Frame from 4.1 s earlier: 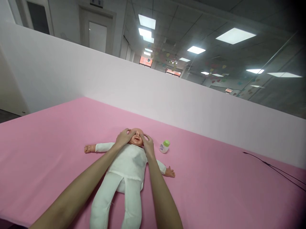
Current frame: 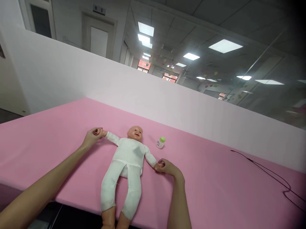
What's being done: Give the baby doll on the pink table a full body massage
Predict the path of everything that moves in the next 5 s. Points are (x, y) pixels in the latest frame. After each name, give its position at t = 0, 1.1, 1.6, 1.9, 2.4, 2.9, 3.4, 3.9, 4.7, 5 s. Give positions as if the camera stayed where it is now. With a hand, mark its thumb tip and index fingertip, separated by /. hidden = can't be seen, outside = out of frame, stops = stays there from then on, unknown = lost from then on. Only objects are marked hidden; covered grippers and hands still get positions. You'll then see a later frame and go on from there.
left hand: (106, 134)/(103, 131) (117, 135)/(116, 135) (123, 150)/(126, 146) (110, 130)/(109, 133) (123, 153)/(127, 150) (110, 129)/(109, 133) (123, 155)/(126, 151) (110, 128)/(110, 132) (108, 128)/(107, 132) (123, 144)/(123, 140)
right hand: (155, 168)/(159, 165) (158, 145)/(157, 143) (139, 160)/(138, 152) (161, 146)/(158, 145) (137, 164)/(135, 156) (161, 146)/(159, 146) (138, 164)/(137, 156) (159, 145)/(159, 142) (161, 146)/(159, 147) (142, 157)/(143, 149)

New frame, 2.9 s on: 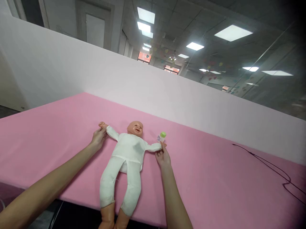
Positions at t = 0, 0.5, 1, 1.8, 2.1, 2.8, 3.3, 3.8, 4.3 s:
left hand: (109, 125)/(108, 128) (123, 150)/(126, 146) (109, 123)/(109, 127) (106, 123)/(106, 128) (122, 140)/(122, 136) (108, 123)/(108, 127) (122, 149)/(126, 145) (107, 123)/(107, 126) (123, 149)/(126, 145)
right hand: (162, 141)/(160, 141) (138, 160)/(137, 151) (160, 140)/(160, 137) (162, 142)/(160, 142) (143, 152)/(143, 145) (163, 141)/(160, 140) (137, 159)/(137, 150) (163, 141)/(161, 141) (138, 159)/(137, 151)

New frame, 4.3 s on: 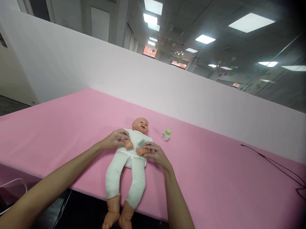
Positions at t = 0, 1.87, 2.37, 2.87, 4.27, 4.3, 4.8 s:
left hand: (128, 145)/(131, 141) (159, 124)/(166, 128) (147, 120)/(159, 127) (136, 118)/(148, 121) (124, 139)/(125, 130) (124, 138)/(124, 130) (110, 132)/(105, 133)
right hand: (143, 155)/(142, 147) (166, 135)/(166, 129) (144, 126)/(148, 116) (135, 132)/(140, 119) (147, 145)/(150, 140) (148, 145)/(151, 141) (168, 149)/(173, 152)

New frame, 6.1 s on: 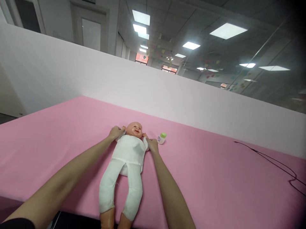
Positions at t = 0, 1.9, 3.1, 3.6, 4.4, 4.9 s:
left hand: (126, 129)/(120, 133) (108, 149)/(113, 152) (109, 152)/(114, 150) (124, 129)/(121, 130) (108, 156)/(112, 152) (123, 128)/(120, 132)
right hand: (145, 137)/(147, 142) (151, 160)/(145, 160) (150, 160)/(146, 159) unknown

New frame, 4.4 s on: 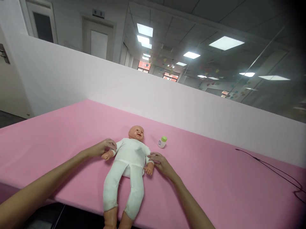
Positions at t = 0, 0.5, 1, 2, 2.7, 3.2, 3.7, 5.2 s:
left hand: (111, 157)/(115, 154) (127, 131)/(123, 135) (120, 147)/(122, 143) unknown
right hand: (151, 162)/(147, 160) (148, 141)/(149, 145) (152, 158)/(151, 153) (162, 151)/(164, 149) (167, 149)/(170, 147) (165, 145)/(163, 138) (157, 137)/(156, 130) (135, 160)/(139, 151)

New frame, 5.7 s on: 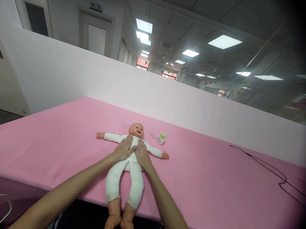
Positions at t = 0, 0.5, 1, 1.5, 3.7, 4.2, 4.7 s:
left hand: (137, 145)/(133, 137) (134, 156)/(132, 144) (131, 146)/(126, 137) (138, 148)/(135, 140) unknown
right hand: (135, 147)/(138, 139) (133, 157)/(135, 146) (138, 149)/(142, 143) (134, 148)/(136, 140) (162, 150)/(163, 155) (155, 139)/(154, 141) (161, 138)/(161, 140)

